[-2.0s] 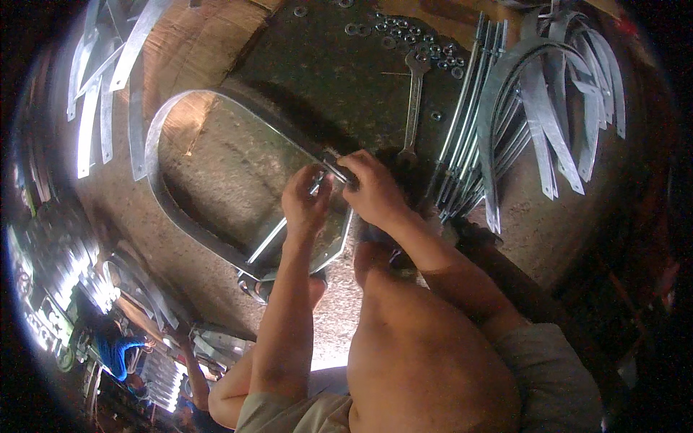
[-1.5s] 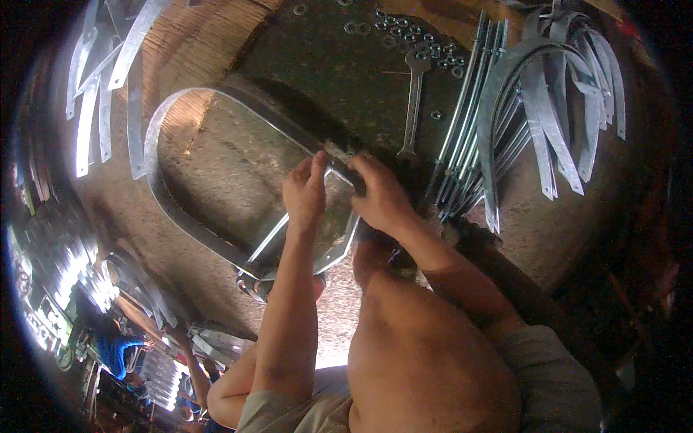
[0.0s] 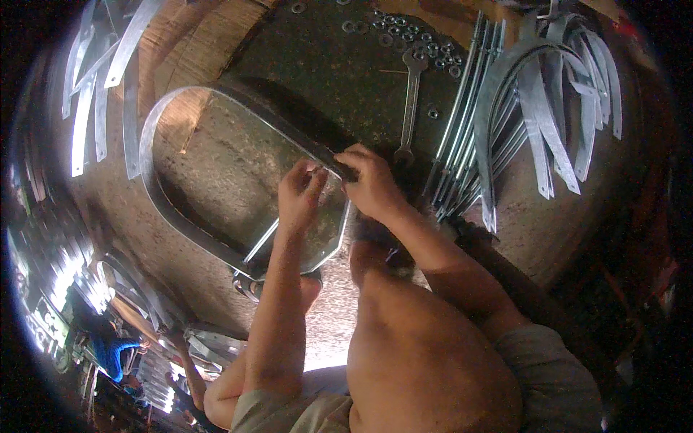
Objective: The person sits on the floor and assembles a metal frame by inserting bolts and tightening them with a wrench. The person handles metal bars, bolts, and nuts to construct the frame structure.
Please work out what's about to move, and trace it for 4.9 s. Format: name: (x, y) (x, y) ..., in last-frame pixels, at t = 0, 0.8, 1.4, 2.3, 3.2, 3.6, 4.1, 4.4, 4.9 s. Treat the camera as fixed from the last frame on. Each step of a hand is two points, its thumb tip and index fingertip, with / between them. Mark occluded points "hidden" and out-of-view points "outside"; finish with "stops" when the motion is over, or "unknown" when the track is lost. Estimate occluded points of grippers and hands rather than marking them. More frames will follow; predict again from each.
D-shaped metal strap frame: (245, 182) (244, 181) (245, 181) (242, 182) (244, 181) (249, 179) (246, 181) (249, 148) (271, 109)
threaded steel rod: (276, 224) (279, 222) (280, 221) (285, 216) (276, 227) (295, 208) (292, 216) (297, 186) (310, 150)
small hex nut: hidden hidden hidden hidden hidden hidden (248, 263) (245, 239) (241, 209)
left hand: (320, 167)/(320, 168) (322, 172)/(318, 169) (324, 171)/(316, 165) (326, 170)/(321, 169) (324, 180)/(319, 177) (286, 218)/(267, 208) (247, 257)/(243, 257) (242, 234)/(243, 236) (229, 227)/(234, 217)
right hand: (349, 181)/(338, 157) (335, 177)/(340, 158) (336, 178)/(345, 163) (337, 178)/(347, 166) (343, 181)/(348, 165) (341, 174)/(345, 140) (349, 167)/(346, 147) (365, 130)/(365, 107) (376, 100)/(382, 73)

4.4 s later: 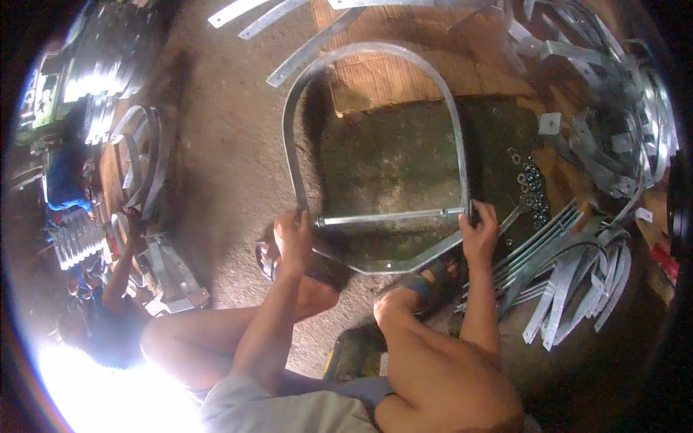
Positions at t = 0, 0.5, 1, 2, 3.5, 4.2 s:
D-shaped metal strap frame: (377, 160) (404, 145) (399, 144) (405, 145) (397, 148) (399, 148)
threaded steel rod: (388, 216) (404, 197) stops
small hex nut: (322, 222) (340, 198) stops
left hand: (307, 213)/(302, 214) (301, 199)/(307, 194) (317, 194)/(323, 195) (323, 190)/(327, 201) (306, 195)/(309, 194) (305, 195)/(305, 191)
right hand: (461, 217)/(472, 203) (481, 204)/(494, 189) (485, 203)/(500, 187) (488, 202)/(498, 189) (484, 193)/(484, 189) (485, 192)/(486, 188)

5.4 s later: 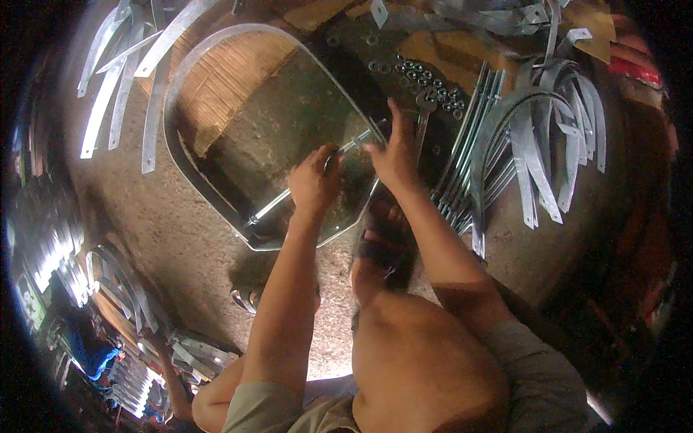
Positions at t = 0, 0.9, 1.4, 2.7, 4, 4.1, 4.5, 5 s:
left hand: (339, 158)/(334, 152) (337, 158)/(333, 153) (342, 156)/(335, 148) (369, 151)/(359, 130) (360, 156)/(343, 130) (325, 184)/(300, 166) (248, 225)/(250, 217) (235, 239)/(222, 233)
right hand: (358, 144)/(395, 100) (362, 141)/(392, 101) (366, 143)/(398, 103) (385, 118)/(387, 118) (394, 113)/(396, 107) (395, 112)/(397, 107) (400, 115)/(398, 112) (383, 100)/(389, 96)

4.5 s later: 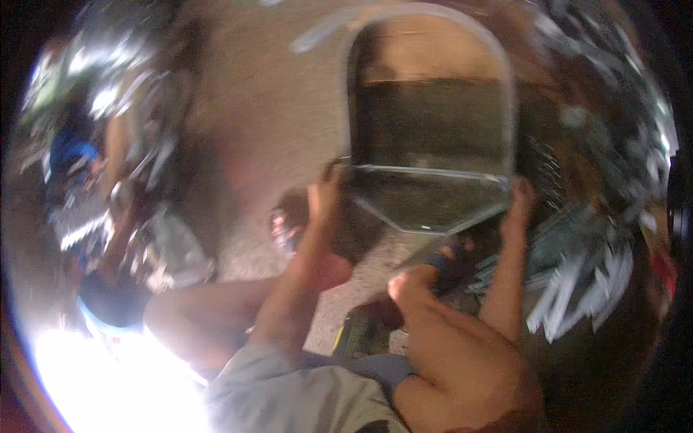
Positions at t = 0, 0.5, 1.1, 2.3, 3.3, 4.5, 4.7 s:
flat metal washer: hidden hidden hidden (501, 188) (331, 179) (355, 163) (348, 163)
flat metal washer: hidden hidden (532, 138) (506, 183) (522, 184) hidden hidden
left hand: (344, 166)/(346, 160) (328, 168)/(318, 154) (378, 197)/(378, 181) (505, 189)/(502, 179) (333, 184)/(330, 172) (351, 166)/(348, 161) (348, 164)/(349, 161)
right hand: (520, 182)/(516, 178) (519, 163)/(523, 163) (526, 140)/(538, 131) (508, 183)/(508, 179) (525, 185)/(529, 178) (535, 188)/(537, 180) (535, 191)/(538, 184)

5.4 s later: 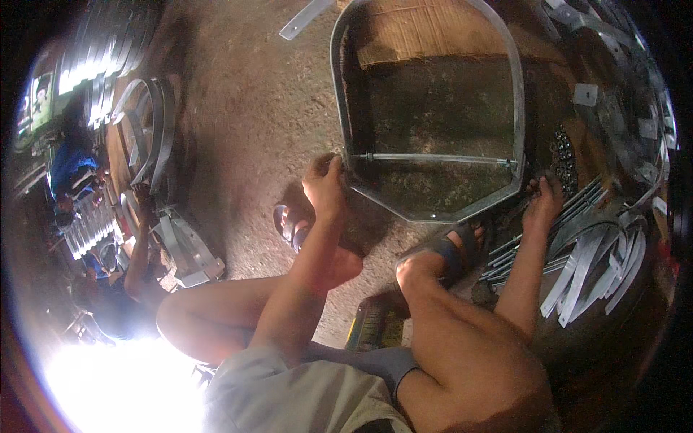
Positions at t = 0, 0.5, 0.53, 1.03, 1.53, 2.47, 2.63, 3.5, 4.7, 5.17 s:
flat metal washer: (538, 180) (537, 184) (537, 183) (535, 174) (533, 164) hidden hidden hidden hidden hidden
left hand: (338, 158)/(334, 155) (336, 159)/(331, 158) (336, 159)/(332, 158) (332, 157)/(328, 155) (331, 151)/(337, 151) (353, 160)/(335, 138) (366, 169)/(363, 140) (316, 135)/(304, 135) (320, 135)/(306, 138) (322, 138)/(312, 135)
right hand: (543, 179)/(547, 171) (543, 181)/(546, 174) (543, 181)/(547, 174) (542, 182)/(546, 175) (533, 167)/(532, 163) (511, 162)/(530, 162) (504, 161)/(530, 157) (506, 168)/(537, 160) (508, 172)/(535, 161) (375, 171)/(373, 151)

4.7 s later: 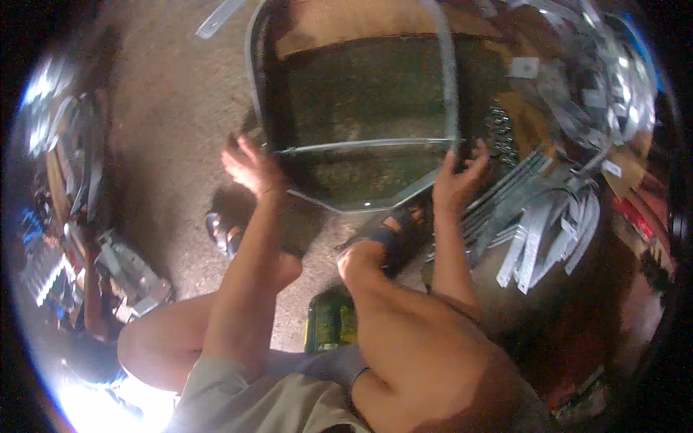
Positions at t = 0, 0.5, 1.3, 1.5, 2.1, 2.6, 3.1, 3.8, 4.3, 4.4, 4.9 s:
small hex nut: hidden (295, 150) (294, 150) (293, 149) (288, 150) (285, 150) (285, 150) (282, 152) (281, 152) (281, 151) hidden
right hand: (443, 150)/(471, 136) (302, 165)/(297, 145) (300, 147)/(301, 121) (298, 144)/(301, 115) (294, 146)/(300, 107) (289, 144)/(300, 108) (288, 146)/(302, 109) (287, 148)/(298, 112) (286, 141)/(308, 104) (287, 140)/(309, 103) (277, 160)/(292, 111)

